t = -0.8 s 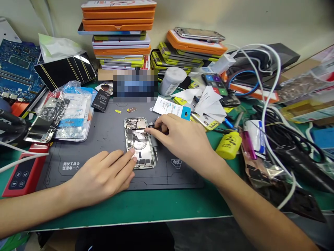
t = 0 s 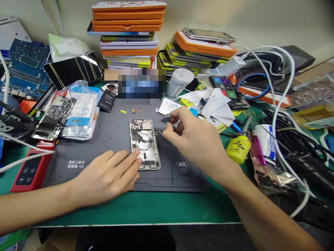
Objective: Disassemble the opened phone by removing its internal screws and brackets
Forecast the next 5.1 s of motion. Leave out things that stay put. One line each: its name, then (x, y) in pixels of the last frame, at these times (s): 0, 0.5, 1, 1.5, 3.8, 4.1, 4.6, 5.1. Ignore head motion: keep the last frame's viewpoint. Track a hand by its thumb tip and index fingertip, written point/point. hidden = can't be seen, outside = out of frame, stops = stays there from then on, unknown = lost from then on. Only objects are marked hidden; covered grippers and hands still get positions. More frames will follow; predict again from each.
grey precision screwdriver: (166, 126) (164, 124) (159, 142) stops
grey precision screwdriver: (171, 119) (173, 118) (164, 147) (153, 155) (168, 156) (162, 142) (162, 154) (162, 154)
right hand: (167, 126)/(168, 124) (168, 125)/(168, 114) (167, 151)/(173, 130) (153, 161)/(151, 145) (161, 162)/(172, 134) (164, 147)/(167, 125) (157, 161)/(152, 146) (158, 160)/(150, 151)

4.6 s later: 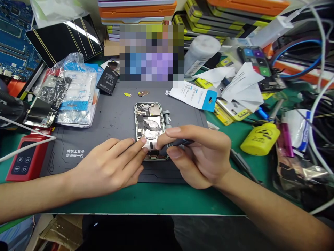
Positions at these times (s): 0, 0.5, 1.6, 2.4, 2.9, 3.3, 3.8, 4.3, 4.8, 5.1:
grey precision screwdriver: (176, 144) (177, 144) (170, 150) (193, 140) (211, 132) (193, 134) (190, 145) (199, 151) (192, 149) (197, 149)
left hand: (140, 165)/(146, 150) (140, 165)/(145, 150) (141, 165)/(146, 150) (142, 166)/(143, 154) (137, 161)/(146, 150) (136, 161)/(144, 151) (152, 157)/(150, 151) (160, 154)/(154, 151) (161, 153)/(157, 148) (163, 154)/(158, 149)
right hand: (165, 151)/(164, 134) (167, 150)/(160, 140) (169, 157)/(147, 152) unknown

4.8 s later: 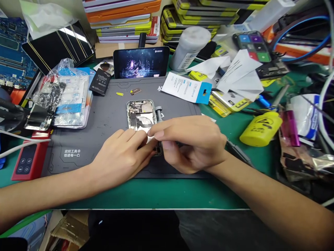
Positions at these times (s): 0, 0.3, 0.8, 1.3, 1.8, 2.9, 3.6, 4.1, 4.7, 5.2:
grey precision screwdriver: (176, 144) (179, 143) (177, 142) (176, 140) (178, 135) (207, 119) (180, 140) hidden hidden hidden
left hand: (152, 149)/(150, 145) (154, 150)/(151, 145) (155, 150)/(154, 141) (154, 151)/(152, 142) (155, 151)/(153, 143) (151, 144)/(153, 148) (155, 148)/(154, 149) (152, 148)/(153, 148) (153, 151)/(148, 153) (151, 150)/(149, 152)
right hand: (160, 140)/(153, 141) (167, 141)/(151, 146) (166, 141)/(150, 142) (157, 142)/(150, 140) (167, 138)/(150, 135) (185, 122)/(182, 115) (161, 136)/(154, 142) (162, 142)/(154, 150) (159, 150)/(152, 157) unknown

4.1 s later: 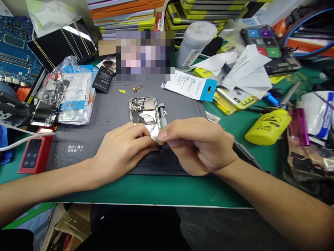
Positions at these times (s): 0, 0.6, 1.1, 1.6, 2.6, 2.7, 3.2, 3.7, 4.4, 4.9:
grey precision screwdriver: hidden hidden hidden (166, 147) (185, 130) (185, 132) (184, 130) (183, 133) (183, 122) (183, 131)
left hand: (154, 144)/(155, 145) (155, 147)/(150, 150) (153, 147)/(151, 149) (154, 146)/(153, 147) (156, 148)/(158, 143) (156, 148)/(156, 142) (157, 148)/(157, 143) (157, 148)/(156, 143) (156, 149)/(158, 144) (152, 145)/(156, 143)
right hand: (164, 138)/(156, 145) (160, 146)/(154, 152) unknown

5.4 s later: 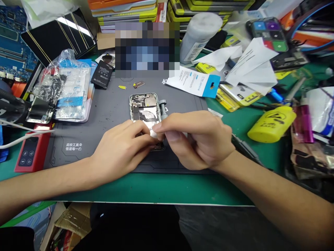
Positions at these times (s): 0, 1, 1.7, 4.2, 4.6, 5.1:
grey precision screwdriver: (180, 135) hidden hidden hidden (169, 135) (224, 99)
left hand: (153, 143)/(156, 143) (150, 143)/(156, 141) (150, 142)/(152, 144) (156, 156)/(153, 148) (156, 153)/(150, 148) (157, 147)/(152, 145)
right hand: (163, 133)/(153, 137) (164, 136)/(151, 140) (163, 136)/(154, 144) unknown

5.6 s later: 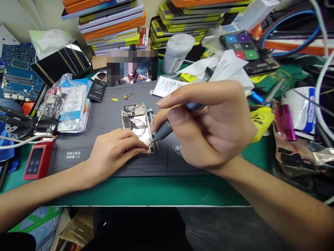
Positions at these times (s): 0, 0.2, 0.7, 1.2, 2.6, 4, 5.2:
grey precision screwdriver: (152, 121) (152, 121) (152, 121) (152, 121) (152, 121) (137, 110) (115, 127)
grey precision screwdriver: (175, 121) (171, 123) (172, 113) (163, 118) (169, 104) hidden hidden
left hand: (145, 149)/(146, 150) (147, 150)/(147, 149) (150, 157)/(146, 143) (146, 159)/(145, 155) (128, 144)/(119, 147) (129, 156)/(127, 148) (133, 160)/(128, 150)
right hand: (169, 114)/(154, 109) (165, 118)/(152, 116) (170, 107)/(159, 97) (165, 109)/(156, 98) (166, 104)/(163, 94) (149, 103)/(151, 105) (133, 135)/(124, 117)

